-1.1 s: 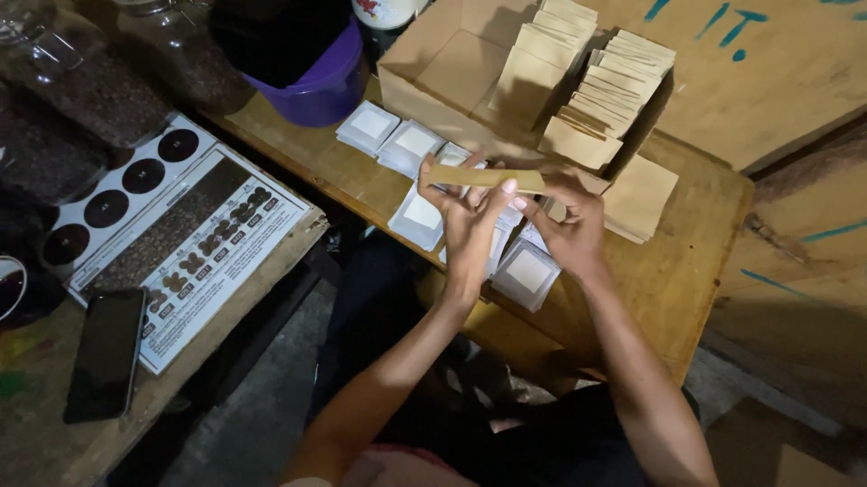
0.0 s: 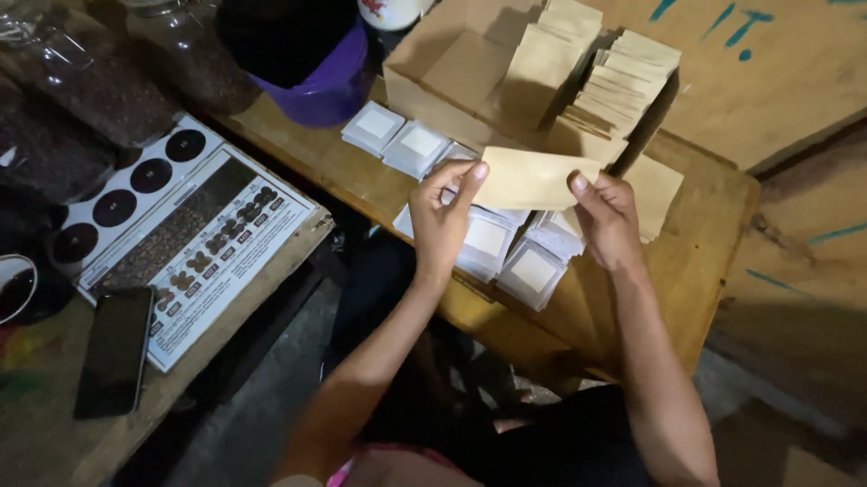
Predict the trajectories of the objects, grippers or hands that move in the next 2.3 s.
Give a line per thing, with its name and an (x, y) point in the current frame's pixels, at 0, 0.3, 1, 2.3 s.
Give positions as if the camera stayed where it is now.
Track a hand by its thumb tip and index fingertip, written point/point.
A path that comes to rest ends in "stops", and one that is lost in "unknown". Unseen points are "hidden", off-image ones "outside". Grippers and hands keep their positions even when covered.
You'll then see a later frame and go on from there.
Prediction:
brown paper envelope: (538, 180) (541, 163) (534, 157) (470, 159)
left hand: (489, 168)/(492, 164) (492, 177)/(486, 156) (478, 168)/(466, 141) (498, 158)/(428, 136)
right hand: (574, 181)/(557, 173) (584, 182)/(569, 171) (558, 198)/(558, 156) (575, 254)/(587, 258)

